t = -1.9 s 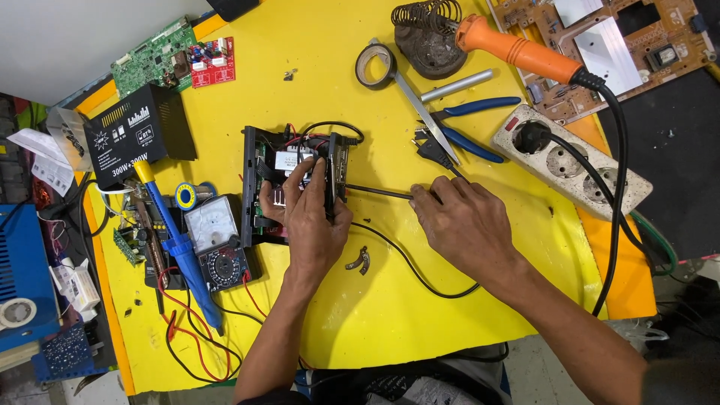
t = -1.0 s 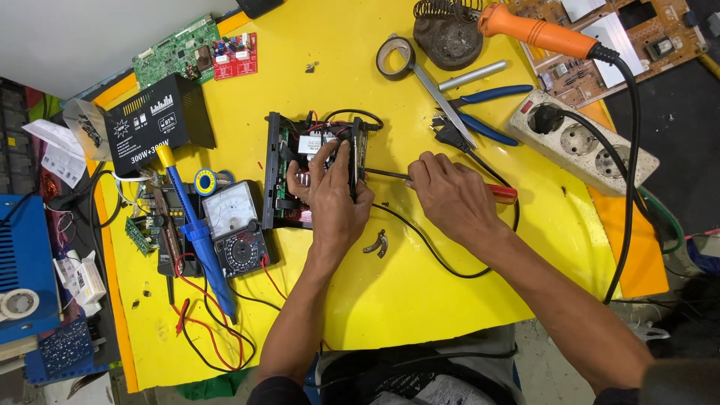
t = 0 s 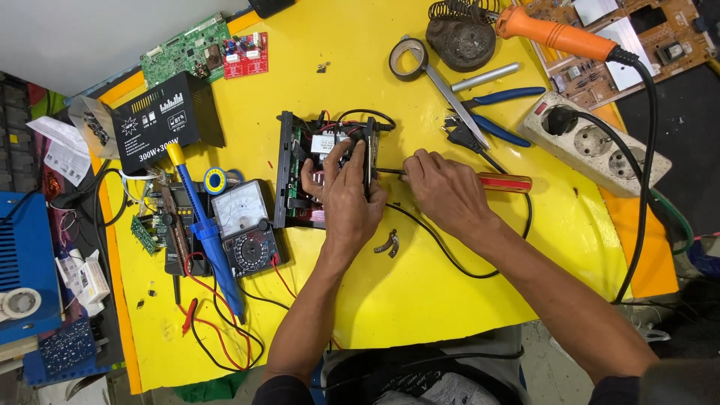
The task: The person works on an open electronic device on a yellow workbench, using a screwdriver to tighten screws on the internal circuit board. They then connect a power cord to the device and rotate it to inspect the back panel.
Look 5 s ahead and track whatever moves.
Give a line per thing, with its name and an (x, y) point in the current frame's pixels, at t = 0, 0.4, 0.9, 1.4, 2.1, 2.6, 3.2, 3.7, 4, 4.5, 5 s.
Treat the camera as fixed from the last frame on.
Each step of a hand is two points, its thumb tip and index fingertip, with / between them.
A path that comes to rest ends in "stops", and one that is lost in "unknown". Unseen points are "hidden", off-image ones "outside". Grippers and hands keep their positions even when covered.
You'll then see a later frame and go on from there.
red-handled screwdriver: (452, 177) (453, 176) (452, 184) (461, 191) (458, 181) (455, 177) stops
right hand: (412, 173)/(418, 177) (410, 169)/(413, 179) (420, 181)/(428, 155) (471, 200)/(479, 184) (468, 195)/(472, 175) (485, 190)/(481, 171) (490, 175)/(486, 159) (487, 177)/(481, 167) (488, 172)/(483, 163) (480, 179)/(488, 163) (485, 174)/(480, 168)

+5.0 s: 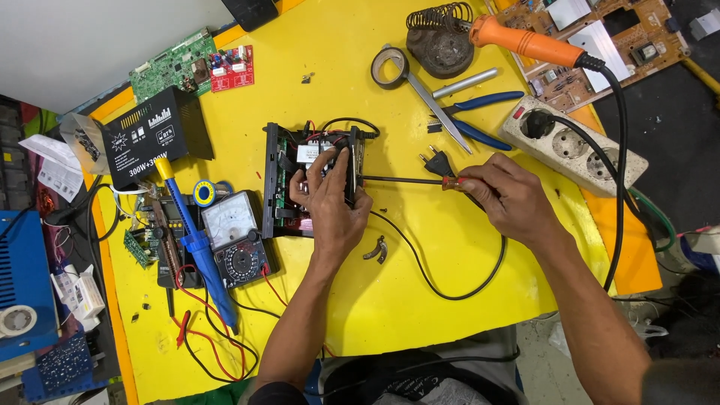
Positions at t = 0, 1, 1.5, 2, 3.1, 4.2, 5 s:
black open amplifier chassis: (311, 180) (311, 180) (310, 182) (311, 184) (317, 187) (321, 195) (321, 195)
red-handled screwdriver: (439, 182) (438, 185) (437, 185) (441, 188) (491, 242) (448, 295) (462, 256)
left hand: (358, 191)/(346, 151) (358, 192)/(347, 152) (358, 192)/(347, 152) (357, 191)/(348, 152) (387, 207)/(381, 207) (352, 260)/(367, 254) (353, 260)/(321, 240)
right hand: (465, 181)/(460, 174) (462, 186)/(460, 180) (454, 197)/(459, 175) (458, 191)/(461, 179) (517, 257)/(520, 244) (480, 310)/(481, 293) (494, 273)/(499, 258)

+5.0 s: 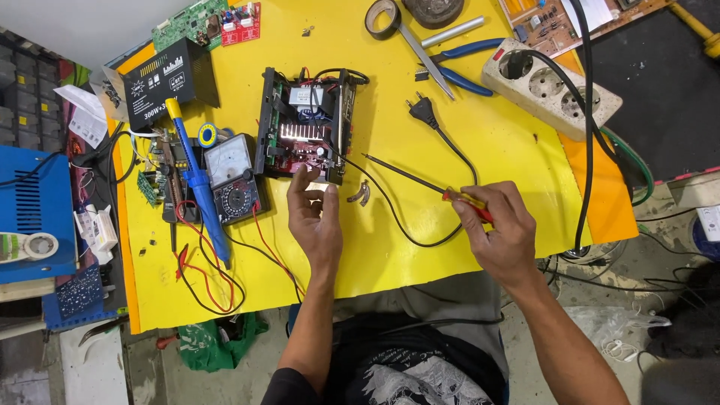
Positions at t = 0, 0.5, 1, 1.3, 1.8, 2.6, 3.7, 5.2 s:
red-handled screwdriver: (431, 187) (413, 174) (410, 175) (413, 170) stops
left hand: (330, 187)/(300, 166) (337, 173)/(321, 147) (336, 173)/(321, 144) (337, 173)/(324, 146) stops
right hand: (459, 203)/(465, 189) (432, 185)/(440, 175) (428, 185)/(436, 174) (440, 177)/(445, 163) (435, 167)/(439, 155) (432, 161)/(434, 154) (436, 171)/(437, 164) (430, 166)/(432, 156)

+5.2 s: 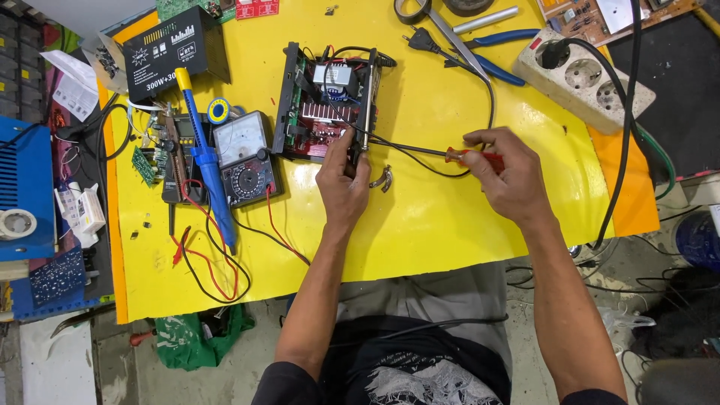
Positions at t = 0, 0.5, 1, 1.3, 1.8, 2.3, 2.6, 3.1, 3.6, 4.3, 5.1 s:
black open amplifier chassis: (325, 104) (325, 104) (324, 103) (325, 105) (324, 107) (328, 107) (324, 106) (341, 114) (344, 114) (322, 76) (303, 60)
red-handled screwdriver: (440, 153) (438, 150) (440, 148) (445, 153) (452, 109) (391, 117) stops
black power cord with plug: (457, 175) (457, 175) (457, 175) (457, 175) (457, 175) (457, 175) (457, 175) (413, 159) (435, 161) (444, 159) (467, 129)
left hand: (360, 156)/(352, 130) (360, 156)/(351, 130) (361, 156)/(353, 130) (360, 156)/(353, 130) (323, 157)/(315, 133) (300, 86)/(287, 89) (291, 83)/(291, 88) (267, 104)/(271, 90) (297, 140)/(269, 91) (288, 108)/(251, 61) (274, 81)/(256, 55)
right hand: (469, 147)/(469, 137) (478, 147)/(471, 147) (466, 155)/(471, 139) (466, 151)/(467, 143) (474, 131)/(479, 121) (348, 154)/(377, 113) (339, 172)/(370, 113) (392, 117)/(393, 85) (398, 86)/(397, 81) (376, 30)/(377, 66) (331, 63)/(341, 22)

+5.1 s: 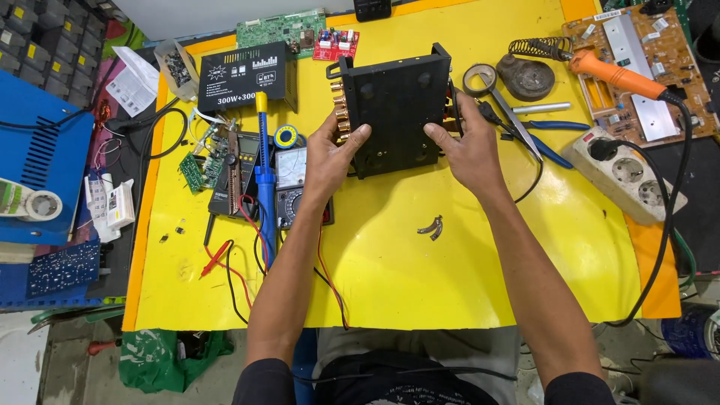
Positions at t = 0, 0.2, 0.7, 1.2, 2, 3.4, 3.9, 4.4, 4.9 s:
black open amplifier chassis: (396, 114) (392, 112) (390, 108) (389, 107) (388, 104) (388, 104) (390, 109) (399, 122) (397, 137)
left hand: (367, 127)/(351, 101) (365, 125)/(351, 102) (364, 124)/(349, 100) (358, 129)/(345, 102) (357, 123)/(343, 101) (356, 130)/(346, 102) (357, 135)/(343, 103) (364, 156)/(348, 113) (361, 152)/(349, 113)
right hand: (427, 122)/(442, 92) (422, 119)/(438, 85) (422, 116)/(434, 87) (423, 115)/(429, 94) (423, 113)/(428, 93) (366, 169)/(363, 158) (403, 134)/(415, 110) (423, 138)/(448, 101) (422, 144)/(444, 120)

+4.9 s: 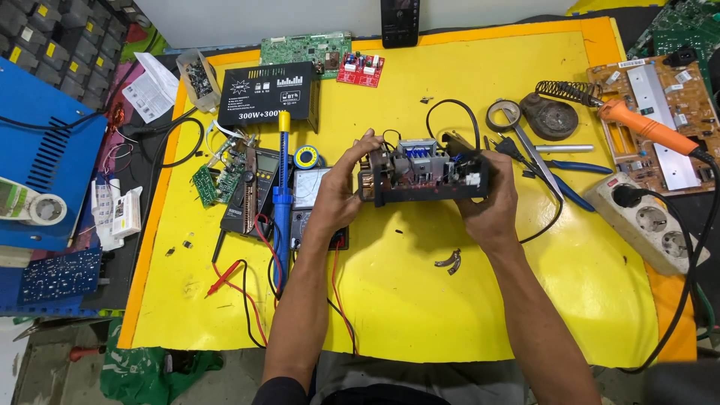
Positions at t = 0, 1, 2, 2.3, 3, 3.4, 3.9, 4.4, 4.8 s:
black open amplifier chassis: (425, 171) (421, 169) (433, 165) (432, 164) (428, 162) (422, 151) (421, 144) (416, 135) (414, 135)
left hand: (387, 183)/(380, 145) (376, 171)/(377, 152) (388, 186)/(378, 144) (386, 187)/(375, 143) (391, 188)/(380, 141) (390, 188)/(378, 138) (395, 180)/(365, 125) (392, 166)/(362, 117) (395, 168)/(363, 118)
right hand: (449, 180)/(475, 159) (455, 193)/(455, 184) (459, 175)/(489, 154) (464, 174)/(498, 149) (384, 182)/(395, 161) (379, 161)/(387, 136) (392, 141)/(392, 111) (388, 119)/(379, 89) (386, 115)/(376, 88)

